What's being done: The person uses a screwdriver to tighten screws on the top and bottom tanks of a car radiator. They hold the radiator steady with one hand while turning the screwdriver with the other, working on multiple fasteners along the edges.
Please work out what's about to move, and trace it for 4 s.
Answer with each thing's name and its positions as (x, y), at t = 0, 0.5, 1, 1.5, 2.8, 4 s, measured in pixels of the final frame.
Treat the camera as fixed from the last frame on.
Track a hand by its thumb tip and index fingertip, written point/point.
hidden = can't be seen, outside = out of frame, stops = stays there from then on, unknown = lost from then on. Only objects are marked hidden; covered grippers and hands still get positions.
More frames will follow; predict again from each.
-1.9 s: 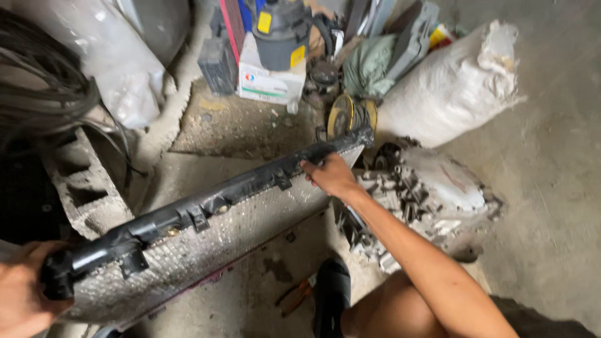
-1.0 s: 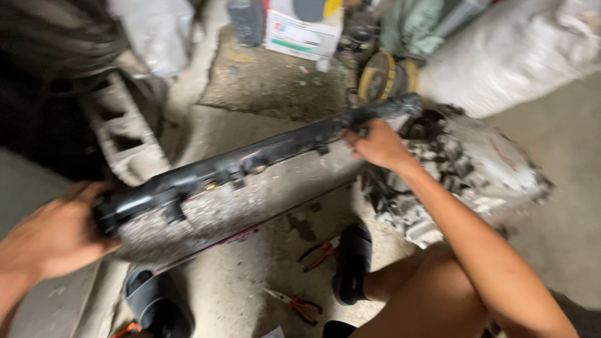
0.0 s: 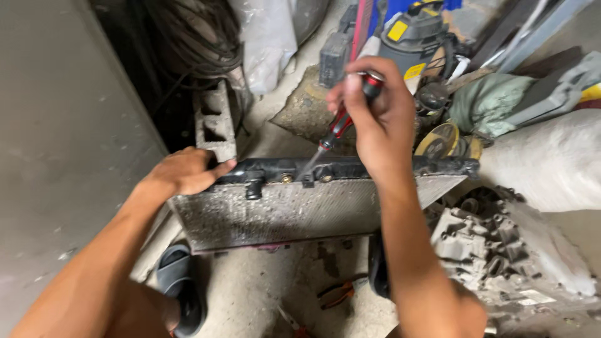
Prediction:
car radiator with black tank: (305, 205) (310, 191) (311, 195) (311, 195) (313, 181) (309, 182)
red and black screwdriver: (342, 122) (379, 178) (379, 181) (363, 185) (339, 164) (325, 117)
left hand: (234, 161)/(208, 169) (235, 152)/(215, 156) (236, 152)/(217, 156) (235, 147)/(216, 153) (236, 131)/(223, 135) (236, 135)/(220, 135)
right hand: (354, 77)/(355, 67) (444, 160)/(416, 157) (443, 171)/(417, 173) (417, 174)/(398, 190) (375, 166)/(358, 174) (340, 83)/(327, 107)

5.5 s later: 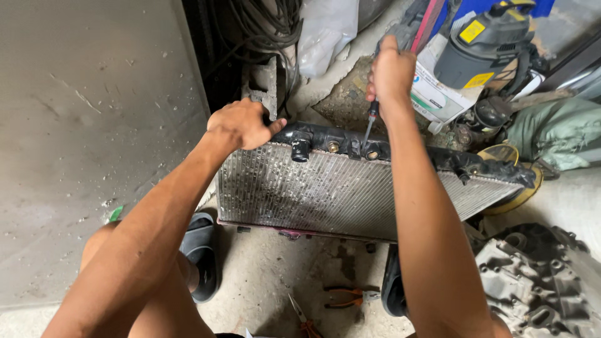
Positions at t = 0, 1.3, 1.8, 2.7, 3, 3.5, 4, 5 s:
car radiator with black tank: (352, 186) (355, 188) (355, 189) (351, 187) (351, 182) (344, 188) (368, 191) (375, 195)
red and black screwdriver: (374, 108) (369, 128) (375, 146) (382, 167) (384, 165) (355, 160) (301, 143) (294, 124)
left hand: (287, 122)/(260, 122) (285, 137)/(264, 136) (286, 136)/(266, 137) (287, 129)/(269, 127) (288, 122)/(264, 127) (284, 131)/(260, 128) (282, 134)/(259, 131) (272, 136)/(256, 142)
right hand: (389, 39)/(383, 67) (411, 65)/(394, 93) (423, 110)/(395, 134) (406, 145)/(382, 162) (406, 148)/(382, 162) (435, 130)/(397, 155) (349, 100)/(329, 127) (310, 47)/(304, 82)

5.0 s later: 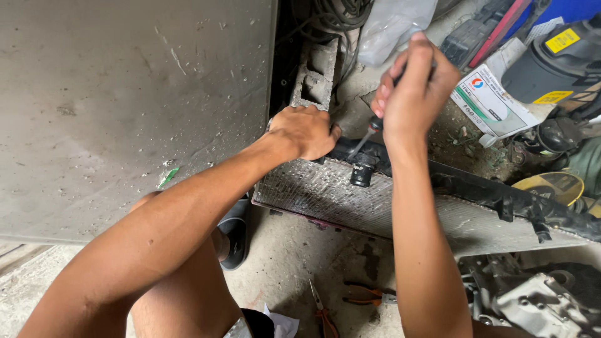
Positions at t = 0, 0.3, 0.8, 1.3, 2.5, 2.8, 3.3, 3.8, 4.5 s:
car radiator with black tank: (439, 208) (435, 209) (435, 209) (421, 206) (419, 204) stops
red and black screwdriver: (378, 120) (375, 126) (376, 133) (378, 156) (370, 140) (372, 144) (366, 137) (361, 130) (365, 131)
left hand: (340, 127)/(318, 129) (339, 128)/(316, 136) (339, 137)/(304, 148) (342, 129)/(309, 135) (336, 132)/(312, 131) (335, 132)/(312, 132) (335, 128)/(311, 131) (334, 133)/(313, 134) (334, 131)/(309, 138)
right hand: (421, 39)/(401, 77) (419, 42)/(399, 81) (447, 70)/(417, 100) (419, 131)/(386, 151) (431, 92)/(406, 115) (410, 111)/(380, 137) (354, 175)/(335, 191) (402, 83)/(374, 116) (418, 76)/(388, 105)

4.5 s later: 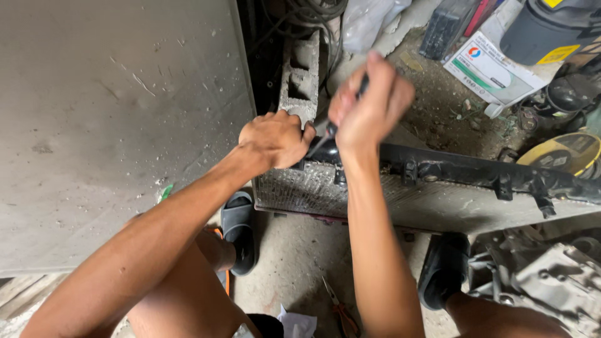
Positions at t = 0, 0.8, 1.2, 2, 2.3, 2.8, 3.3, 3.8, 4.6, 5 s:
car radiator with black tank: (406, 190) (401, 192) (404, 193) (404, 185) (393, 185) (388, 183) (406, 178) (409, 178) stops
red and black screwdriver: (335, 122) (325, 122) (330, 110) (495, 139) (472, 243) (448, 246) (454, 241) (437, 228) (440, 230) (436, 226)
left hand: (313, 126)/(292, 136) (310, 128)/(291, 138) (310, 125)/(292, 138) (312, 120)/(287, 136) (308, 111)/(282, 121) (306, 98)/(275, 116) (311, 84)/(282, 97) (300, 68)/(290, 103) (303, 72)/(292, 103) (302, 70)/(283, 96)
right hand: (378, 59)/(355, 93) (374, 53)/(344, 87) (377, 31)/(352, 60) (468, 128)/(461, 150) (399, 245)/(421, 249) (391, 254)/(403, 250) (392, 244)/(410, 245) (385, 229)/(402, 229) (385, 234)/(401, 233) (381, 230)/(396, 228)

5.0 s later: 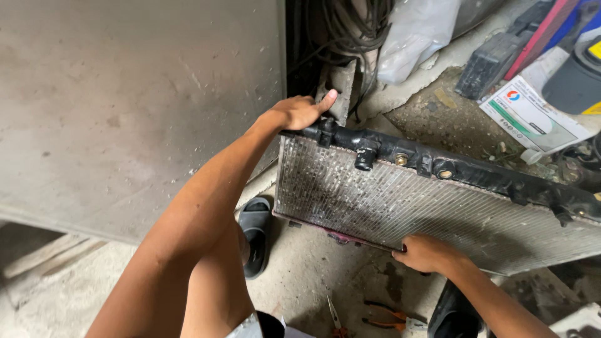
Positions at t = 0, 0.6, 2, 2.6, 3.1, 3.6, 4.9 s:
car radiator with black tank: (427, 201) (430, 203) (432, 199) (418, 205) (431, 200) (444, 202) (421, 205)
red and black screwdriver: (453, 261) (440, 255) (375, 150) (353, 136) (368, 156) (386, 170) (371, 151)
left hand: (336, 91)/(316, 114) (340, 99)/(321, 122) (343, 183)/(318, 155) (343, 174)/(315, 160) (336, 187)/(317, 153) (341, 146)/(305, 162) (329, 150)/(309, 154)
right hand: (394, 256)/(411, 257) (393, 243)/(402, 240) (414, 122)/(387, 149) (397, 80)/(378, 102) (408, 132)/(384, 157) (426, 161)/(389, 179) (437, 115)/(407, 134)

